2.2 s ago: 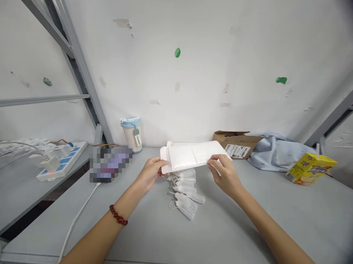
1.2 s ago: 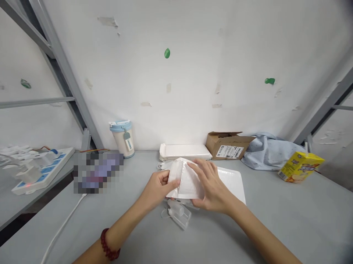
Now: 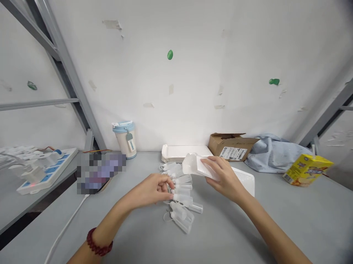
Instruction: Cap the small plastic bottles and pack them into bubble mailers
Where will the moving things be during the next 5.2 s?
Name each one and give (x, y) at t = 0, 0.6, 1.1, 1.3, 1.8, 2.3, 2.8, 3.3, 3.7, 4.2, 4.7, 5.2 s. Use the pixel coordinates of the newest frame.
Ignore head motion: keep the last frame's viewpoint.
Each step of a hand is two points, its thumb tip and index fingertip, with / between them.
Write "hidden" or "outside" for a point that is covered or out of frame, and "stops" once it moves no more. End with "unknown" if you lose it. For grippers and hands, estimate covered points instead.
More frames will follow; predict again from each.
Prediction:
white bubble mailer: (220, 175) (218, 177) (218, 177) (218, 177) (218, 177) (219, 177) (218, 177) (218, 178) (218, 179) (212, 181) (213, 181) (219, 177)
small translucent plastic bottle: (183, 193) (183, 193) (183, 193) (183, 193) (185, 201) (186, 201) (185, 200) (181, 181) (179, 178) (180, 175) (184, 179) hidden
left hand: (174, 196)/(175, 193) (173, 201)/(174, 200) (170, 191)/(164, 199) (173, 194)/(166, 202) (175, 199)/(167, 206) (178, 198)/(170, 202) (173, 194)/(169, 200) (168, 172)/(165, 179) (167, 169)/(164, 175) (171, 171)/(171, 175) (177, 177)/(179, 182) (182, 208)/(185, 208)
right hand: (211, 176)/(202, 162) (207, 178)/(199, 163) (207, 178)/(199, 163) (207, 178)/(199, 164) (208, 178)/(199, 164) (207, 178)/(200, 164) (208, 179)/(200, 164) (208, 179)/(199, 165) (206, 180)/(198, 166) (204, 185)/(193, 171) (205, 184)/(194, 169) (208, 179)/(199, 164)

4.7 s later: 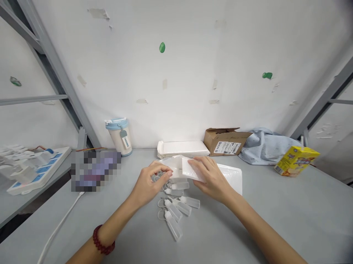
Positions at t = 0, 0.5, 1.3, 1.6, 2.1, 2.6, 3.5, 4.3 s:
small translucent plastic bottle: (190, 202) (190, 202) (188, 204) (184, 186) (172, 163) (176, 170) hidden hidden
left hand: (171, 171)/(173, 176) (176, 201)/(179, 201) (181, 194)/(180, 199) (172, 176)/(170, 180) (159, 160)/(158, 163) (163, 165)/(163, 168) (177, 186)/(184, 185) (173, 194)/(182, 195)
right hand: (199, 177)/(188, 163) (202, 172)/(193, 158) (202, 172)/(194, 158) (202, 171)/(194, 158) (202, 172)/(193, 159) (200, 175)/(190, 162) (196, 179)/(186, 167) (203, 172)/(194, 158)

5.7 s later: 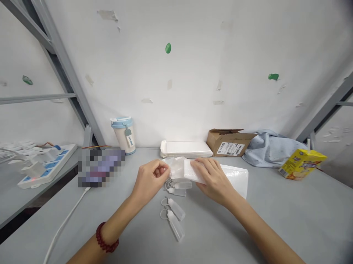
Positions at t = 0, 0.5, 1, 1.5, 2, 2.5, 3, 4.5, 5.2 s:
white bubble mailer: (211, 175) (211, 180) (211, 176) (208, 181) (210, 179) (212, 180) (214, 178) (230, 167) (230, 169)
left hand: (167, 170)/(168, 171) (176, 179)/(182, 188) (170, 167)/(168, 161) (176, 169)/(171, 182) (173, 166)/(171, 178) (176, 170)/(180, 169) (178, 177)/(189, 171) (196, 166)/(195, 163) (193, 158)/(191, 157)
right hand: (202, 175)/(192, 164) (197, 182)/(186, 171) (200, 180)/(190, 165) (195, 177)/(190, 164) (198, 175)/(191, 160) (200, 176)/(188, 166) (198, 175)/(189, 171) (203, 178)/(203, 168) (201, 183)/(198, 172)

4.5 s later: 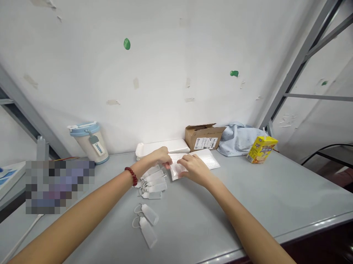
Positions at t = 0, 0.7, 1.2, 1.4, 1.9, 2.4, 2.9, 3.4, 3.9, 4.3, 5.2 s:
white bubble mailer: (163, 147) (163, 147) (163, 147) (163, 147) (163, 146) (166, 152) (176, 163) (182, 179) (182, 179) (178, 177) (186, 170)
left hand: (171, 165)/(171, 163) (170, 158)/(168, 156) (159, 151)/(161, 152) (158, 150)/(160, 150) (159, 148)/(161, 149) (169, 159)/(168, 159) (142, 167)/(144, 169) (154, 172)/(152, 179) (157, 175)/(152, 184) (155, 173)/(153, 182) (146, 174)/(144, 183)
right hand: (179, 176)/(179, 166) (178, 181)/(175, 171) (175, 183)/(175, 174) (175, 183)/(174, 173) (177, 168)/(174, 160) (185, 161)/(178, 152) (176, 172)/(167, 158) (169, 191)/(159, 163) (166, 193)/(156, 166) (168, 186)/(157, 165) (176, 169)/(171, 157)

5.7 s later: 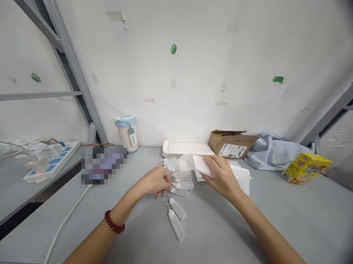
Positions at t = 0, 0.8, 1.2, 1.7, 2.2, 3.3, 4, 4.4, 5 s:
small translucent plastic bottle: (184, 186) (180, 165) (184, 169) hidden hidden hidden hidden hidden hidden
small translucent plastic bottle: (178, 209) (178, 209) (178, 209) (178, 209) (178, 209) (177, 164) (176, 162) (180, 164) (184, 165)
left hand: (172, 188)/(171, 192) (167, 162)/(165, 166) (177, 164)/(175, 168) (183, 172)/(187, 169) (184, 191)/(186, 191) (176, 163)/(176, 161) (173, 159)/(174, 157) (175, 161)/(177, 159) (179, 165)/(182, 158)

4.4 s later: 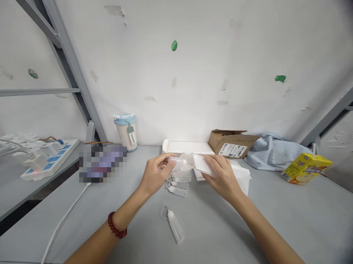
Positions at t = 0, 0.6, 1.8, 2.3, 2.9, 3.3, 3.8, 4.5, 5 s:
white bubble mailer: (216, 172) (212, 174) (211, 179) (219, 171) (217, 171) (218, 171) (215, 175) stops
small translucent plastic bottle: (176, 227) (176, 227) (176, 227) (178, 230) (191, 204) (178, 161) (182, 165) (187, 169) hidden
left hand: (175, 161)/(177, 158) (179, 164)/(182, 157) (180, 180)/(186, 191) (181, 230)/(190, 222) (191, 209)/(199, 199) (178, 161)/(171, 157) (179, 162)/(172, 163) (181, 165)/(184, 165) (186, 168)/(189, 166)
right hand: (205, 169)/(201, 158) (203, 172)/(198, 161) (200, 176)/(194, 164) (207, 168)/(204, 156) (206, 169)/(202, 157) (206, 169)/(203, 157) (203, 171)/(200, 159) (203, 173)/(199, 160) (203, 174)/(198, 161)

